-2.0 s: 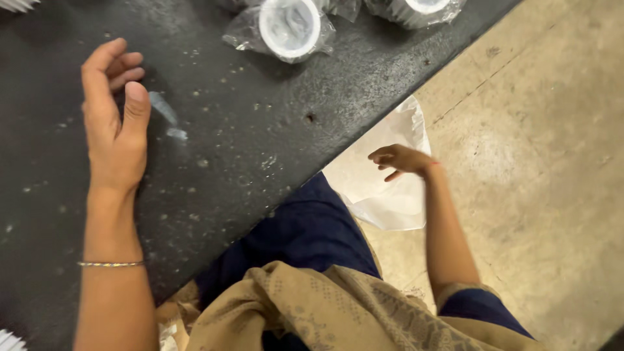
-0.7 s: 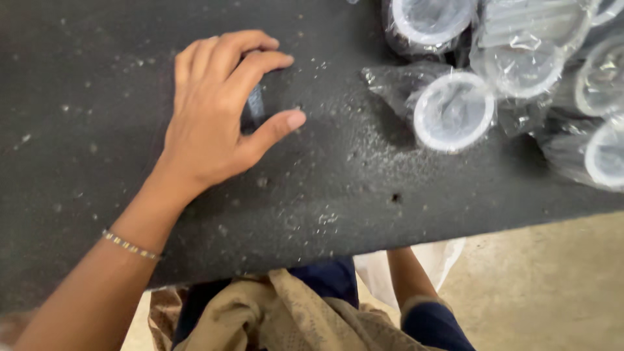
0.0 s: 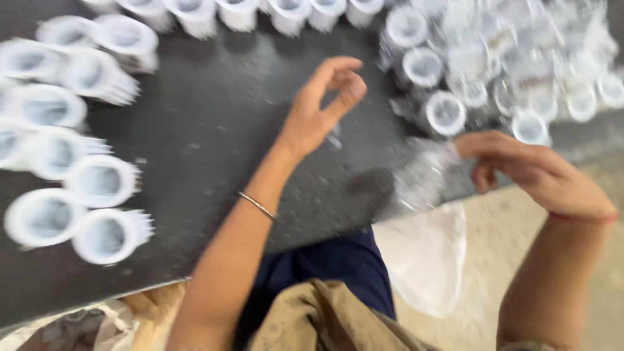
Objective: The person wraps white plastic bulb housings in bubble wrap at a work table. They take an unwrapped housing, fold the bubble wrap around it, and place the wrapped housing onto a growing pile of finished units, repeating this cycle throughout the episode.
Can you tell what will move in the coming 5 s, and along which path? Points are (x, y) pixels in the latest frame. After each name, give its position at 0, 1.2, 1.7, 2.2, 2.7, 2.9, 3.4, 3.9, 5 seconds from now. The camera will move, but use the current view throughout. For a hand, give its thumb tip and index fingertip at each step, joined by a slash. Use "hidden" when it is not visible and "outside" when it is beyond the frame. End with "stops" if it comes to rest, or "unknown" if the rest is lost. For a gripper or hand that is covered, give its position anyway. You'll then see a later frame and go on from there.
clear plastic wrap bag: (419, 177) (266, 81) (264, 76) (250, 83) (247, 78) (278, 71) (270, 89) (272, 82) (223, 79)
left hand: (361, 92)/(356, 66) (231, 54)/(227, 52) (199, 56)/(197, 57) (195, 60)/(196, 62) (179, 59)/(177, 63) (190, 47)/(202, 55) (242, 66)/(247, 66) (229, 58)/(242, 66) (282, 72)/(282, 62)
right hand: (513, 163)/(475, 160) (309, 47)/(295, 53) (307, 55)/(310, 55) (311, 46)/(299, 38) (287, 71)/(287, 69) (326, 44)/(325, 41) (309, 58)/(321, 48) (284, 91)/(279, 61) (300, 96)/(297, 47)

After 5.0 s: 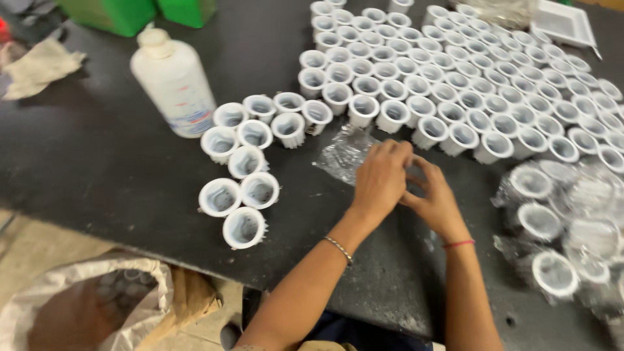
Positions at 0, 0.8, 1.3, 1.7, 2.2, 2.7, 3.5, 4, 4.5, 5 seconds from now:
white ribbed bulb housing: (289, 130) (310, 143) (425, 178) (382, 166) (379, 165) (375, 164) (372, 155) (383, 162) (382, 164) (381, 153)
clear plastic wrap bag: (349, 156) (402, 151) (349, 151) (355, 159) (377, 172) (387, 172) (385, 158) (383, 164) (377, 166) (372, 157)
left hand: (398, 170)/(403, 163) (431, 182)/(426, 175) (393, 166)/(404, 146) (401, 181)/(418, 156) (401, 172)/(405, 155) (366, 137)/(363, 145) (379, 149)/(359, 123) (392, 157)/(387, 140) (374, 144)/(377, 143) (362, 135)/(373, 125)
right hand: (402, 193)/(416, 157) (323, 142)/(317, 132) (443, 161)/(433, 165) (398, 175)/(393, 169) (389, 177)/(387, 170) (386, 169)/(384, 170) (371, 174)/(420, 127) (401, 157)/(406, 148) (389, 167)/(388, 152) (372, 162)/(377, 152)

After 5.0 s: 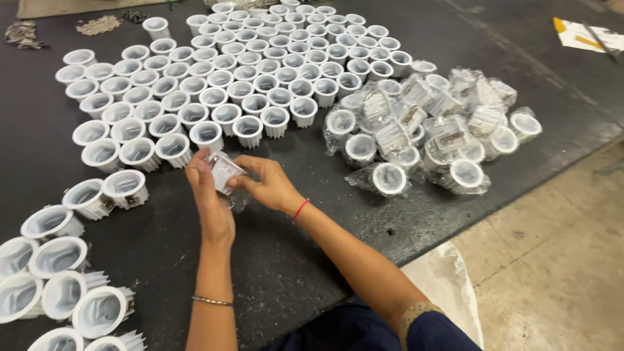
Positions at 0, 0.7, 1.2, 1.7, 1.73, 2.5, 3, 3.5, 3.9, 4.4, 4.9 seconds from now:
white ribbed bulb housing: (225, 174) (391, 56) (393, 77) hidden hidden hidden hidden hidden hidden hidden hidden
clear plastic wrap bag: (227, 178) (390, 57) (392, 78) hidden hidden hidden hidden hidden hidden hidden hidden
clear plastic wrap bag: hidden hidden hidden hidden hidden hidden (456, 350) (330, 187) (240, 178) (230, 175) (236, 177)
left hand: (197, 169)/(207, 151) (213, 161)/(209, 147) (216, 163)/(217, 150) (244, 177)/(243, 164) (251, 179)/(250, 165) (364, 267)/(354, 209) (373, 254)/(361, 204) (295, 174)/(301, 163) (201, 165)/(206, 169) (185, 170)/(197, 177) (175, 169)/(183, 190)
right hand: (230, 183)/(230, 170) (395, 61)/(398, 58) (397, 76)/(396, 74) (520, 268)/(490, 273) (506, 281)/(481, 289) (389, 330)/(390, 341) (440, 317)/(440, 321) (327, 162)/(317, 149) (279, 134)/(279, 130) (260, 179)/(253, 171) (264, 203)/(246, 149)

